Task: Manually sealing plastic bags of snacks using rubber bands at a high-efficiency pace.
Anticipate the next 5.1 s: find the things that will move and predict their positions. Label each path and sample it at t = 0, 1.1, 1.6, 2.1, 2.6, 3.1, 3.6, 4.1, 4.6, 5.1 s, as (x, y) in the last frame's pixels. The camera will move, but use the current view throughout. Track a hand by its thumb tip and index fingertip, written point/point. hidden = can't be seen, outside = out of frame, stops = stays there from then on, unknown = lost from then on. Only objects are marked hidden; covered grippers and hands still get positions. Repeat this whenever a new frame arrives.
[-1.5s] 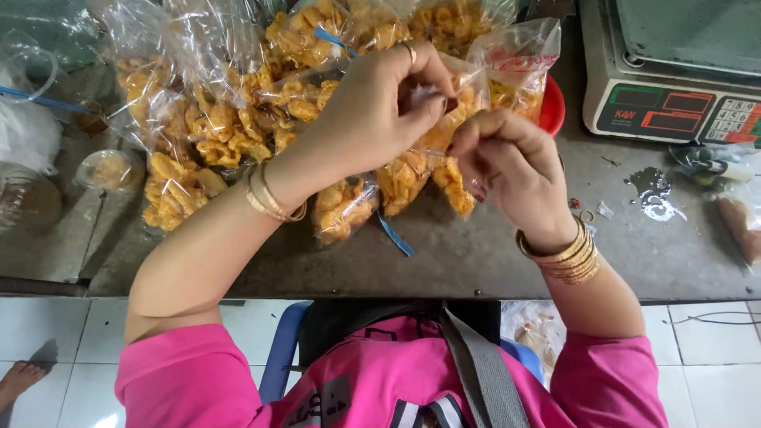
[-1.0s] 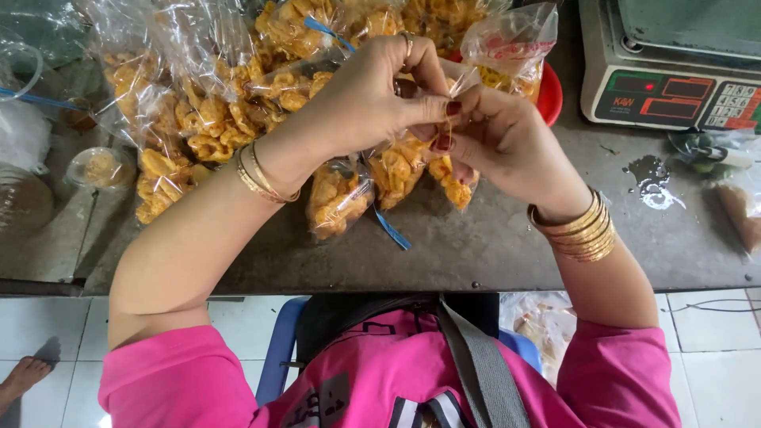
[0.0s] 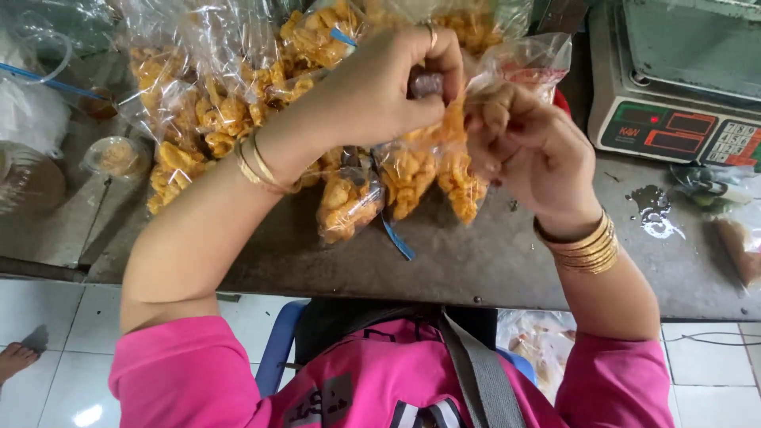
clear bag of orange snacks: (438, 133) (400, 200) (424, 216) (420, 248) (417, 252) (428, 224) (426, 196) (433, 256) (393, 262) (329, 297)
yellow rubber band: hidden hidden hidden hidden hidden hidden (440, 178) (448, 219) (411, 227) hidden
left hand: (436, 96)/(441, 96) (457, 153)/(468, 152) (466, 171)/(466, 166) (434, 201)/(442, 187) (433, 218)/(436, 217) (437, 199)/(436, 191) (443, 155)/(441, 161) (444, 233)/(452, 194) (402, 235)/(409, 211) (391, 281)/(391, 281)
right hand: (513, 138)/(509, 143) (479, 143)/(473, 135) (484, 157)/(495, 169) (469, 219)/(458, 211) (512, 81)/(511, 84) (504, 84)/(492, 93) (442, 233)/(425, 231) (473, 224)/(458, 229) (426, 251)/(448, 240) (453, 265)/(439, 286)

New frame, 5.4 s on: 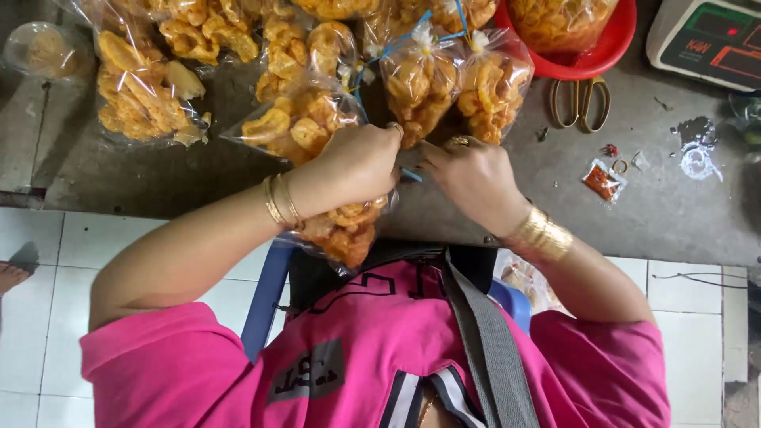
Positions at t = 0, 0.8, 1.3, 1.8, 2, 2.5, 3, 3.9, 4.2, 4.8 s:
clear bag of orange snacks: (345, 228) (350, 201) (375, 155) (385, 165) stops
clear bag of orange snacks: (140, 90) (140, 90) (140, 90) (131, 82) (124, 72) (381, 191) (509, 163) (496, 137) (485, 126) (465, 122)
blue plastic string: (410, 175) (397, 97) (355, 59) (435, 86) stops
left hand: (393, 175)/(382, 163) (362, 129)/(352, 115) (389, 79)/(387, 83) outside outside (498, 48)/outside (521, 139)/(524, 117) (486, 31)/outside outside/(477, 20) outside
right hand: (437, 162)/(429, 157) (416, 105)/(408, 104) (364, 202)/(361, 167) (402, 207)/(402, 180) (435, 199)/(434, 182) (452, 118)/(483, 89) (587, 214)/(645, 196) (691, 66)/(746, 18) (702, 38)/(679, 72) (671, 37)/(634, 25)

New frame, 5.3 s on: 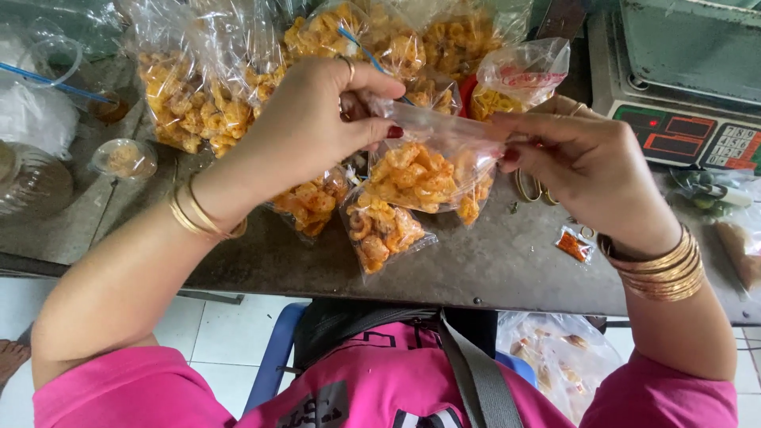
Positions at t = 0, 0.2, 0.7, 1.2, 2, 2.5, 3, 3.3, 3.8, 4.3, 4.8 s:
clear bag of orange snacks: (419, 172) (416, 175) (420, 203) (403, 182) (398, 176) (334, 97) (333, 77) (355, 91) (395, 114) (445, 91) (409, 164)
yellow rubber band: hidden hidden hidden hidden hidden hidden hidden hidden (437, 52) (427, 81) (437, 68)
left hand: (392, 127)/(405, 110) (391, 126)/(397, 124) (427, 140)/(428, 168) (427, 148)/(430, 129) (422, 134)/(426, 118) (315, 48)/(320, 43) (331, 9)/(333, 5) (372, 25)/(373, 22) (424, 44)/(425, 50) (440, 35)/(443, 32) (414, 77)/(411, 78)
right hand: (518, 146)/(495, 122) (517, 139)/(494, 130) (474, 144)/(453, 159) (445, 153)/(448, 136) (437, 124)/(429, 90) (512, 78)/(528, 84) (510, 86)/(510, 82) (531, 34)/(533, 39) (449, 77)/(440, 75) (389, 138)/(388, 125) (465, 49)/(460, 67)

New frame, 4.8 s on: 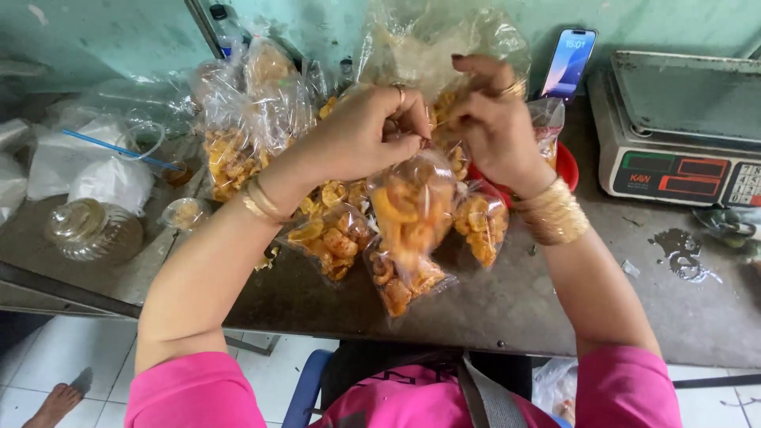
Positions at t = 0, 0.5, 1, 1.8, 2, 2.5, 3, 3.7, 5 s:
clear bag of orange snacks: (414, 204) (411, 146) (402, 146) (473, 143) (399, 191) (409, 136) (391, 213) (373, 259) (330, 284)
yellow rubber band: (435, 131) (424, 123) (423, 138) (399, 169) hidden hidden hidden hidden hidden
left hand: (416, 138)/(413, 139) (417, 120)/(417, 119) (419, 137)/(412, 127) (413, 116)/(409, 111) (400, 128)/(392, 122) (405, 173)/(404, 173) (429, 225)/(428, 180) (404, 233)/(409, 229) (348, 272)/(356, 268)
right hand: (459, 116)/(455, 129) (442, 137)/(422, 129) (418, 157)/(410, 148) (413, 221)/(391, 201) (466, 163)/(455, 148) (467, 187)/(452, 185) (425, 195)/(417, 202) (429, 214)/(428, 217) (524, 110)/(524, 113)

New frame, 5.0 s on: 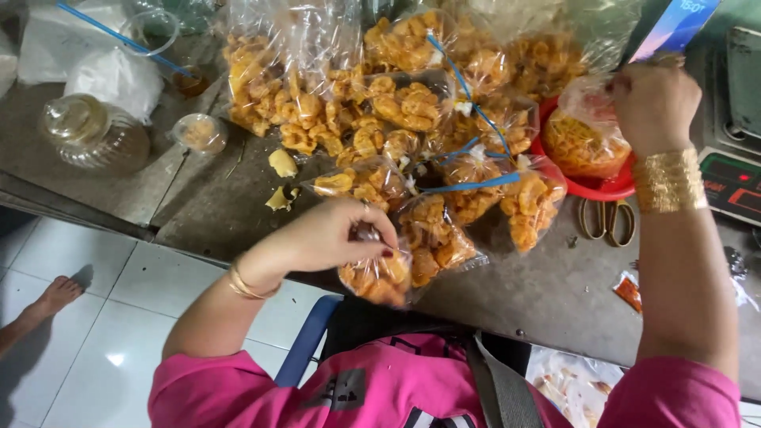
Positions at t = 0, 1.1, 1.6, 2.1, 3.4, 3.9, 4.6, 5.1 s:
clear bag of orange snacks: (377, 273) (412, 280) (389, 316) (311, 113) (374, 235) stops
clear bag of orange snacks: (309, 117) (309, 117) (309, 117) (309, 117) (309, 117) (354, 155) (453, 241) (491, 192)
blue plastic string: (473, 184) (473, 184) (473, 184) (445, 199) (425, 212) (414, 205) stops
left hand: (386, 248)/(395, 244) (485, 198)/(490, 185) (416, 304)/(423, 252) (407, 135)/(418, 128) (342, 150)/(347, 145) unknown
right hand: (615, 81)/(613, 85) (496, 216)/(485, 220) (417, 304)/(399, 281) (506, 221)/(473, 224) (467, 208)/(458, 194) (487, 189)/(479, 180) (498, 182)/(528, 173) (610, 147)/(626, 138)

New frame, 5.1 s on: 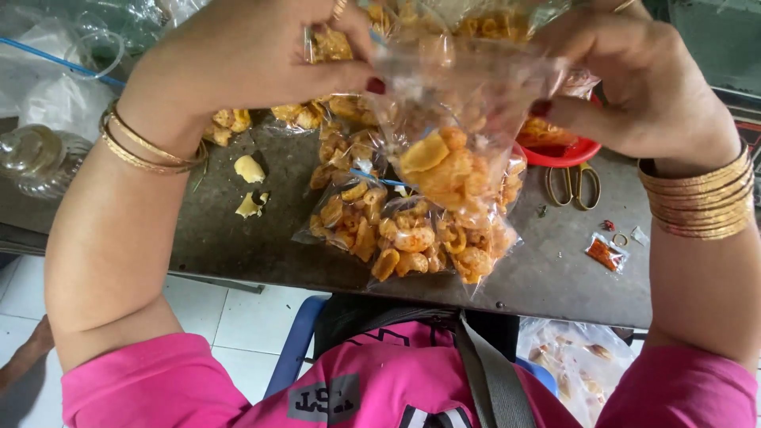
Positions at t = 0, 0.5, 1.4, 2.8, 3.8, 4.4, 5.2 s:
clear bag of orange snacks: (446, 160) (425, 170) (420, 195) (423, 186) (404, 163) (418, 171) (429, 55)
left hand: (367, 78)/(369, 56) (360, 83)/(398, 94) (415, 141)/(422, 155) (441, 140)/(434, 120) (403, 103)/(406, 107) (443, 111)/(451, 101) (398, 52)/(401, 56)
right hand: (544, 98)/(552, 85) (527, 95)/(492, 106) (467, 147)/(451, 157) (443, 128)/(449, 108) (540, 82)/(530, 76) (464, 101)/(458, 94) (446, 100)/(421, 107)

